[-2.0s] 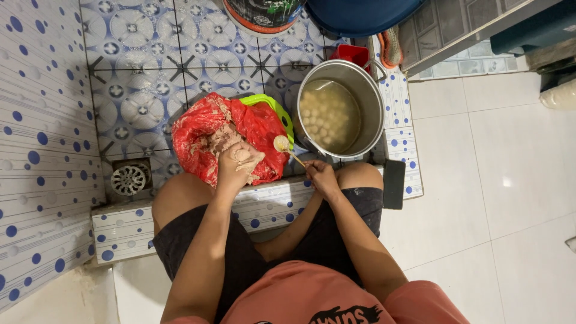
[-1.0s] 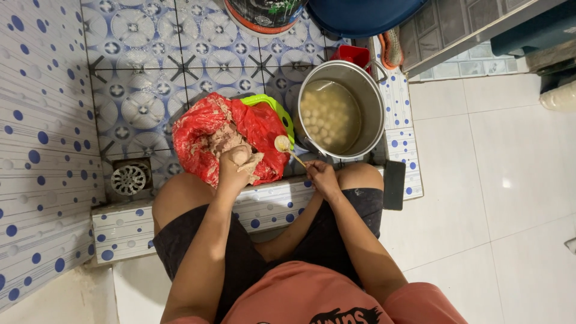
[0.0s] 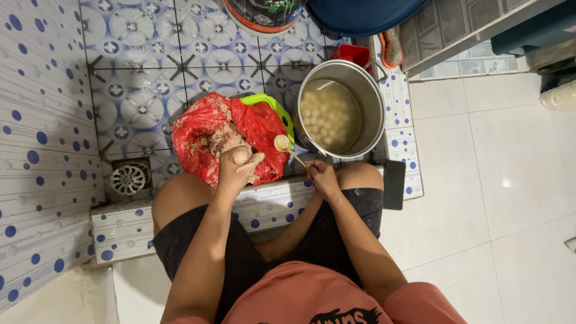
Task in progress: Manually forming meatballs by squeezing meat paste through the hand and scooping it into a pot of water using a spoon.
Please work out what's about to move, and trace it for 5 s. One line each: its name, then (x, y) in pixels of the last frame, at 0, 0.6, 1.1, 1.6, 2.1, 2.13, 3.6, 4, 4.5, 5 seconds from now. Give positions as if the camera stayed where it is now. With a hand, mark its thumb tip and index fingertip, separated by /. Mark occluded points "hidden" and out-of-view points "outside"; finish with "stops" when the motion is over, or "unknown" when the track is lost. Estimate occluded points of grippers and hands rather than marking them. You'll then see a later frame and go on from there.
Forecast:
gold metal spoon: (290, 151) (278, 144) (260, 149) (262, 158) (311, 129) (317, 123) (279, 188) (281, 199) (285, 208) (271, 207)
raw meatball: (239, 156) (243, 155) (240, 155) (247, 156) (300, 114) (306, 110) hidden hidden hidden hidden
left hand: (262, 155)/(252, 163) (263, 159)/(255, 150) (271, 150)/(259, 154) (253, 158)/(251, 161) (254, 157)/(249, 157) (254, 157)/(249, 157) (256, 148)/(252, 153) (245, 161)/(242, 155) (245, 151)/(258, 157) (234, 146)/(248, 153)
right hand: (308, 166)/(304, 164) (304, 168)/(298, 162) (288, 170)/(282, 163) (285, 176)/(279, 171) (332, 151)/(326, 150) (336, 147)/(331, 146) (298, 208)/(291, 202) (299, 223)/(292, 215) (305, 220)/(299, 211) (301, 227)/(292, 215)

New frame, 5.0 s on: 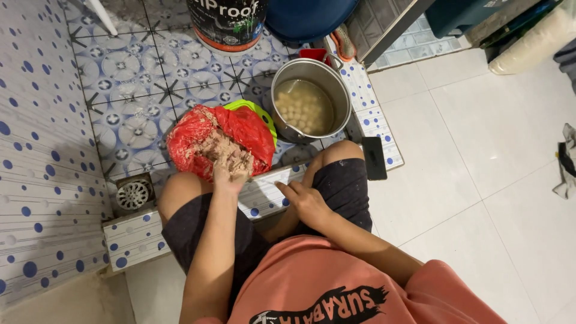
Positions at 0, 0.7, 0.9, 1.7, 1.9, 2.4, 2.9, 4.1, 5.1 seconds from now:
gold metal spoon: (255, 179) (269, 137) (279, 139) (276, 152) (275, 153) (274, 153) (273, 154) (272, 155) (281, 133)
lump of pink meat paste: (236, 163) (224, 152) (223, 149) (241, 153) (246, 161) (241, 152) (250, 162) (248, 155) (247, 158)
left hand: (219, 147)/(233, 151) (231, 143)/(230, 145) (241, 145)/(232, 141) (255, 145)/(253, 141) (263, 152)/(255, 150) (247, 141)/(249, 152) (265, 153)/(258, 156) (256, 148)/(256, 156) (264, 151)/(256, 141)
right hand: (285, 192)/(275, 183) (298, 154)/(290, 149) (302, 154)/(296, 151) (293, 164)/(289, 161) (292, 165)/(287, 162) (291, 166)/(287, 162) (291, 166)/(286, 163) (290, 167)/(285, 163) (308, 152)/(301, 146)

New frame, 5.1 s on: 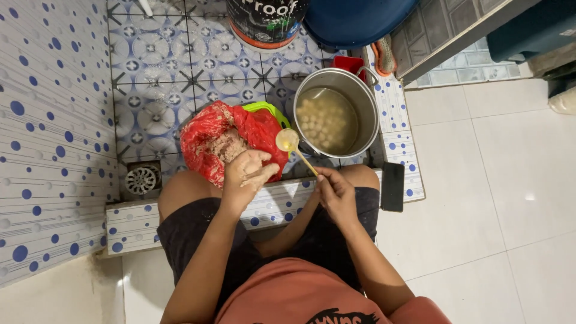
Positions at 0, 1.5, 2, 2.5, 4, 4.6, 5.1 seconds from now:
gold metal spoon: (297, 152) (277, 161) (345, 110) (345, 105) (260, 161) (257, 171) (264, 160)
raw meatball: (252, 167) (263, 150) (337, 100) hidden hidden hidden hidden
lump of pink meat paste: (256, 176) (249, 162) (247, 164) (246, 161) (238, 160) (236, 157) (241, 156)
left hand: (274, 171)/(268, 159) (257, 167)/(253, 164) (257, 166)/(251, 168) (256, 165)/(249, 170) (225, 138)/(239, 134) (225, 135)/(233, 134) (221, 137)/(238, 139)
right hand: (321, 177)/(315, 168) (303, 175)/(295, 171) (358, 121)/(354, 118) (352, 115)/(351, 110) (283, 177)/(275, 173) (272, 188)/(268, 182) (283, 181)/(275, 171)

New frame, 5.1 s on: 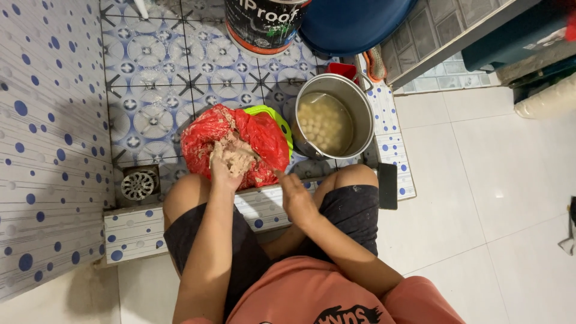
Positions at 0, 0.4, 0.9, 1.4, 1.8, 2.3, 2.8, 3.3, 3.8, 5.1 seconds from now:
gold metal spoon: (263, 162) (251, 178) (257, 166) (293, 152) (292, 158) stops
lump of pink meat paste: (236, 158) (235, 158) (239, 163) (235, 157) (239, 157) (243, 164) (245, 166) (246, 167) (245, 162) (249, 170)
left hand: (215, 139)/(233, 141) (216, 141)/(235, 139) (233, 145)/(234, 150) (245, 151)/(240, 143) (256, 158)/(248, 154) (260, 157)/(253, 154) (260, 157)/(252, 160) (263, 163)/(254, 157) (247, 158)/(253, 165) (265, 167)/(255, 162)
right hand: (282, 183)/(274, 173) (279, 195)/(269, 186) (284, 180)/(273, 171) (313, 169)/(307, 163) (310, 174)/(305, 170) stops

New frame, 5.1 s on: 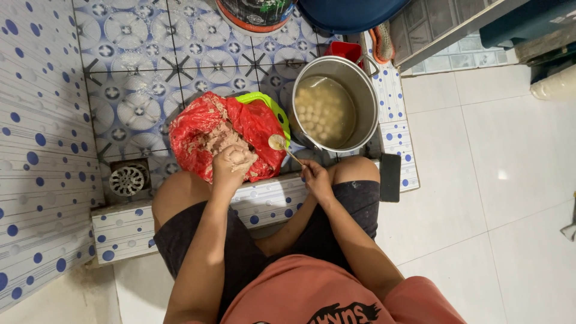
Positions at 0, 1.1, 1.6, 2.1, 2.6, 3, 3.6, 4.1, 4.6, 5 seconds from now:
gold metal spoon: (285, 149) (258, 152) (254, 161) (265, 164) (336, 108) (336, 103) (320, 106) (319, 100) (330, 109) (328, 112)
raw meatball: (237, 157) (241, 155) (236, 156) (250, 156) (327, 99) hidden hidden hidden hidden hidden
lump of pink meat paste: (241, 164) (246, 164) (239, 164) (239, 162) (238, 162) (237, 163) (238, 163) (238, 168) (215, 142) (219, 139)
left hand: (258, 160)/(247, 154) (265, 164)/(253, 152) (253, 159)/(251, 151) (250, 160)/(246, 162) (245, 168)/(242, 164) (244, 165)/(242, 165) (246, 166)/(242, 168) (245, 174)/(241, 172) (227, 150)/(219, 141) (223, 153)/(223, 135)
right hand: (305, 166)/(299, 162) (286, 174)/(278, 164) (277, 182)/(269, 172) (290, 177)/(284, 173) (349, 123)/(344, 119) (345, 115)/(341, 111) (333, 117)/(329, 116) (331, 115)/(328, 110) (345, 132)/(339, 125) (343, 132)/(339, 127)

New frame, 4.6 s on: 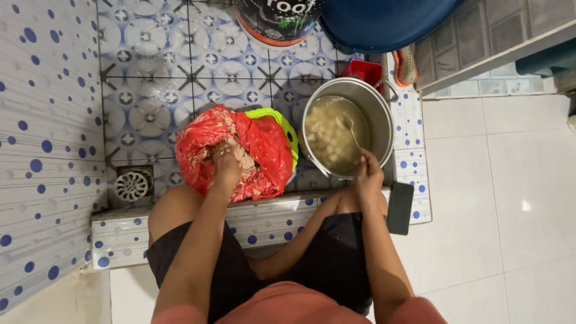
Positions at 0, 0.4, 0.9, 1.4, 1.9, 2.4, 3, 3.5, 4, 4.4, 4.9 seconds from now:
lump of pink meat paste: (230, 152) (236, 147) (232, 148) (229, 154) (228, 156) (233, 156) (234, 161) stops
left hand: (242, 161)/(235, 151) (238, 161)/(240, 143) (227, 153)/(234, 147) (228, 167)/(228, 158) (223, 171)/(225, 162) (239, 170)/(233, 144) (234, 172)/(233, 154) (234, 173)/(227, 163) (246, 181)/(238, 175) (237, 180)/(223, 161) (238, 174)/(226, 161)

